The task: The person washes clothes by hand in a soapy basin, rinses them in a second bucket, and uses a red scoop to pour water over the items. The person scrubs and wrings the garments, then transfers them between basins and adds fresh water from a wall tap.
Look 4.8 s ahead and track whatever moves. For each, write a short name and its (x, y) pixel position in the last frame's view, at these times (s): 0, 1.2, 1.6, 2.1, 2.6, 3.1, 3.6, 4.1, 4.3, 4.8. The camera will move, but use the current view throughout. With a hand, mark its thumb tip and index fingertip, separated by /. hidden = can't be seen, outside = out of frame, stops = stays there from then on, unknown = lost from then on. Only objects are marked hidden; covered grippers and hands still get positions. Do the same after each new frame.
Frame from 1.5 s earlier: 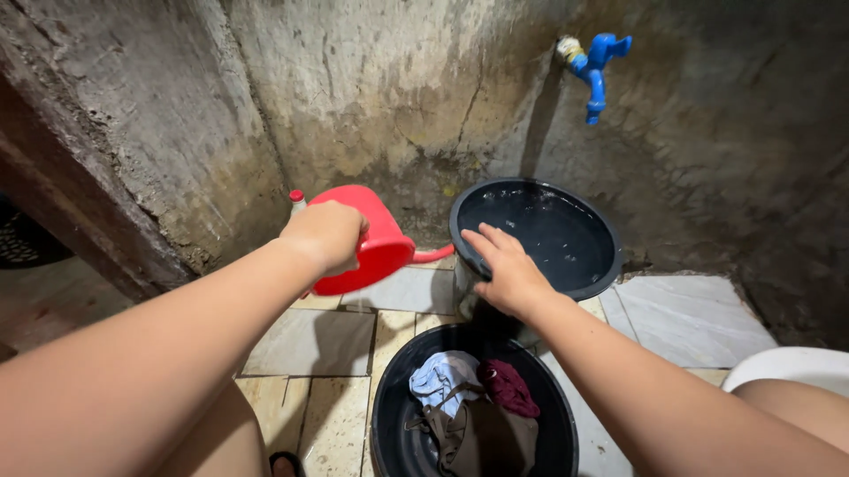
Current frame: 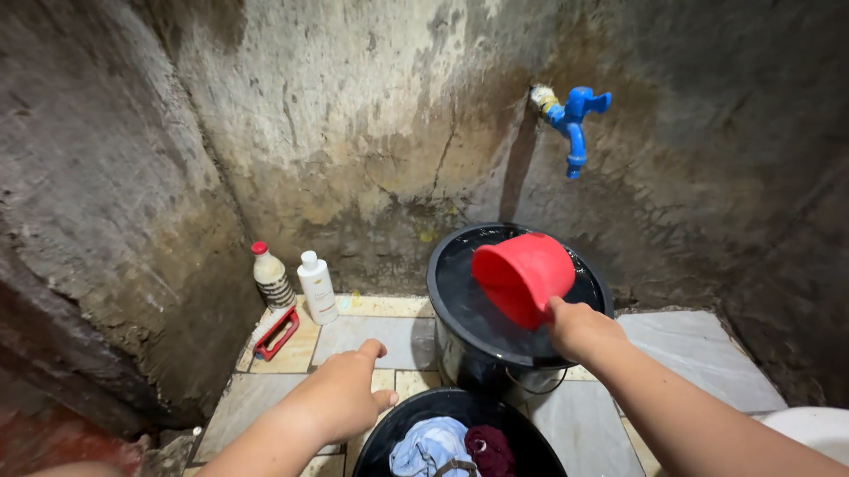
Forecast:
red plastic scoop: (525, 278) (523, 264) (499, 318) (450, 441) outside outside outside outside outside (506, 474)
left hand: (397, 395)/(383, 350) (431, 339)/(415, 342) (426, 377)/(407, 375) (403, 468)/(408, 458) outside/(407, 473) outside outside (431, 452)/(444, 459) (445, 455)/(454, 461) (444, 456)/(452, 440)
right hand: (550, 321)/(553, 308) (536, 300)/(552, 317) (536, 378)/(552, 398) outside outside outside outside outside outside outside

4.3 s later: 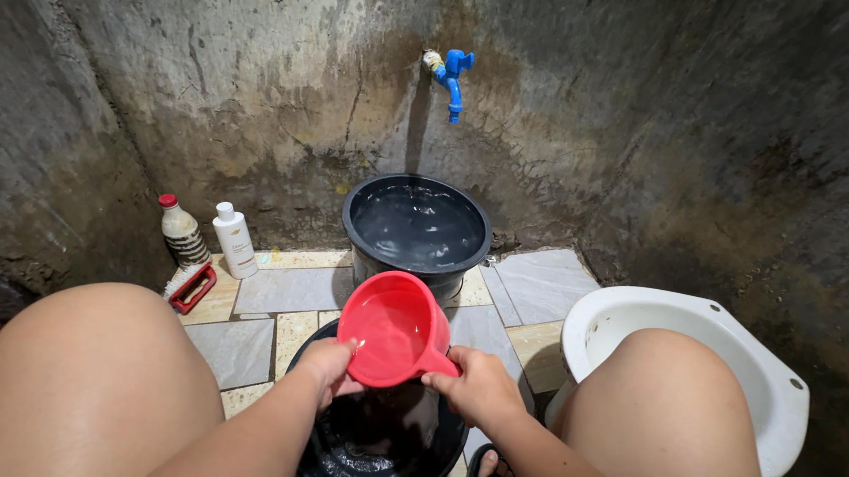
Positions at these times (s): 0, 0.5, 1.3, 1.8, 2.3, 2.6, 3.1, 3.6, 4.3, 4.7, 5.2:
red plastic scoop: (394, 330) (391, 319) (427, 318) (416, 314) (409, 316) (408, 313) (406, 309) (400, 296) (430, 209) (432, 208) (421, 222)
left hand: (353, 340)/(362, 347) (353, 343)/(360, 334) (373, 377)/(380, 365) (374, 365)/(387, 351) (378, 355)/(384, 364) (375, 357)/(383, 363) (373, 359)/(383, 360) (377, 356)/(386, 349) (352, 370)/(354, 343) (338, 385)/(338, 362) (334, 388)/(332, 370)
right hand: (425, 377)/(438, 377) (424, 371)/(439, 369) (449, 368)/(466, 354) (442, 368)/(457, 349) (438, 370)/(451, 347) (439, 370)/(453, 354) (440, 369)/(453, 354) (440, 367)/(453, 355) (456, 262)/(462, 251) (450, 247)/(459, 240) (434, 257)/(442, 248)

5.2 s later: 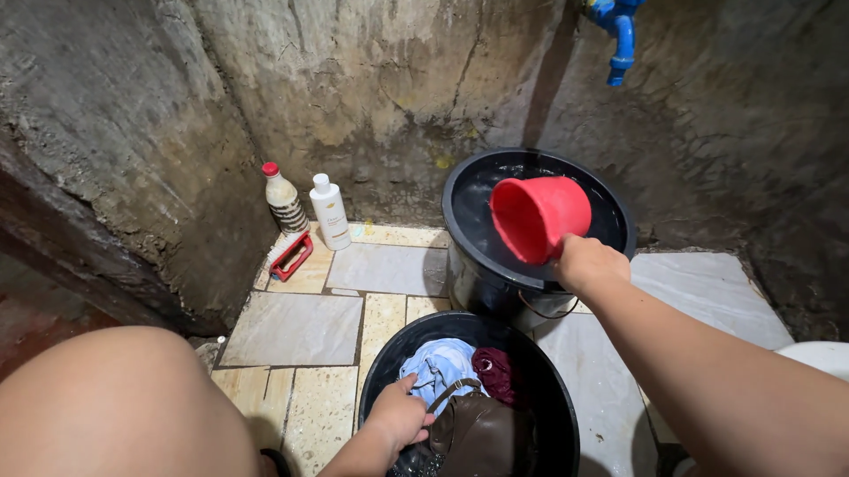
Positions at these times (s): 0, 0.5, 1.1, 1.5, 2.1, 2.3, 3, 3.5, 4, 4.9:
red plastic scoop: (540, 219) (530, 226) (515, 198) (450, 248) (428, 303) (430, 301) (442, 304) (439, 292) (428, 302) (425, 304)
left hand: (417, 404)/(415, 377) (425, 401)/(423, 374) (469, 315)/(472, 314) (428, 271)/(463, 285) (415, 336)/(420, 321) (417, 337)/(425, 326) (425, 342)/(427, 335) (425, 329)/(436, 323) (417, 338)/(427, 326) (416, 340)/(428, 331)
right hand: (554, 267)/(565, 256) (546, 251)/(550, 261) (536, 245)/(549, 261) (494, 310)/(497, 334) (489, 347)/(463, 386) (493, 340)/(462, 374) (480, 366)/(472, 368) (521, 288)/(513, 286) outside outside

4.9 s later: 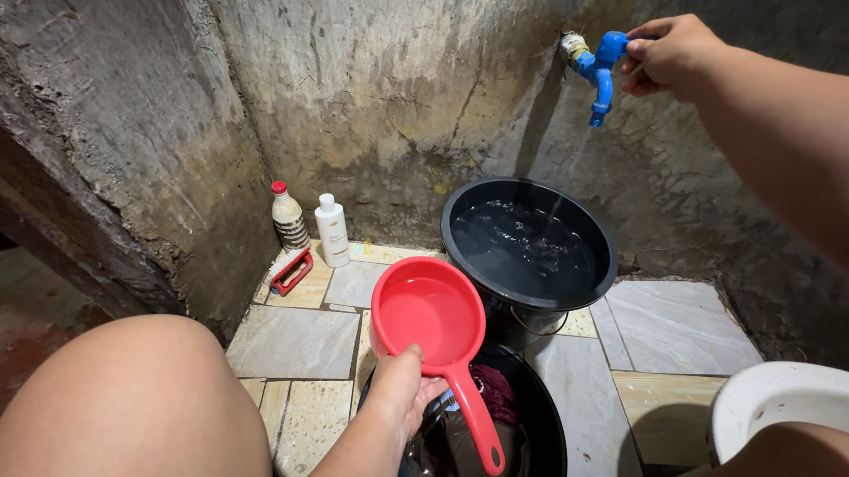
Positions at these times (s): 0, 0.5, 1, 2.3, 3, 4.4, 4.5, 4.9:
red plastic scoop: (427, 317) (426, 318) (435, 320) (459, 340) (460, 336) (493, 346) (499, 346) (511, 355)
left hand: (418, 349)/(428, 343) (417, 348)/(425, 345) (425, 349)/(433, 347) (440, 368)/(427, 351) (438, 364)/(438, 357) (431, 353)/(441, 356) (436, 361)/(448, 363) (443, 377)/(455, 373)
right hand: (631, 39)/(626, 41) (628, 41)/(623, 44) (539, 295)/(534, 303) (503, 378)/(492, 396) (492, 371)/(490, 388) (520, 401)/(521, 387) (532, 408)/(531, 390) (571, 432)/(564, 397)

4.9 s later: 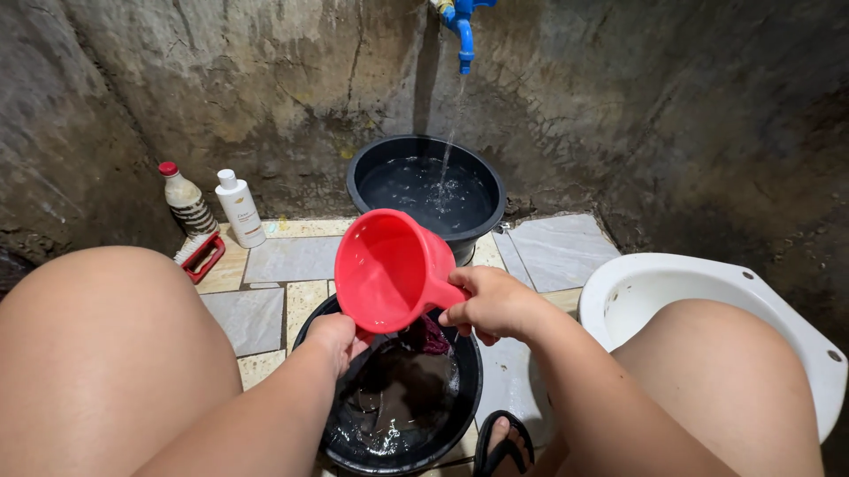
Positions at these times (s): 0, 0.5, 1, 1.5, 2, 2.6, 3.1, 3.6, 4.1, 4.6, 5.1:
red plastic scoop: (394, 270) (391, 273) (395, 255) (383, 257) (376, 259) (372, 256) (365, 251) (355, 219) (434, 170) (444, 182) (429, 196)
left hand: (356, 318)/(367, 312) (370, 322)/(372, 319) (362, 307)/(365, 301) (364, 308)/(364, 300) (363, 308)/(361, 305) (361, 308)/(361, 305) (362, 311)/(361, 306) (358, 312)/(355, 304) (347, 330)/(351, 328) (337, 344)/(339, 343) (334, 348)/(336, 344)
right hand: (445, 319)/(443, 298) (455, 321)/(451, 303) (444, 308)/(446, 295) (437, 312)/(436, 290) (434, 315)/(433, 295) (434, 318)/(432, 292) (431, 320)/(426, 290) (426, 304)/(424, 278) (455, 228)/(461, 209) (462, 216)/(459, 209) (443, 216)/(445, 227)

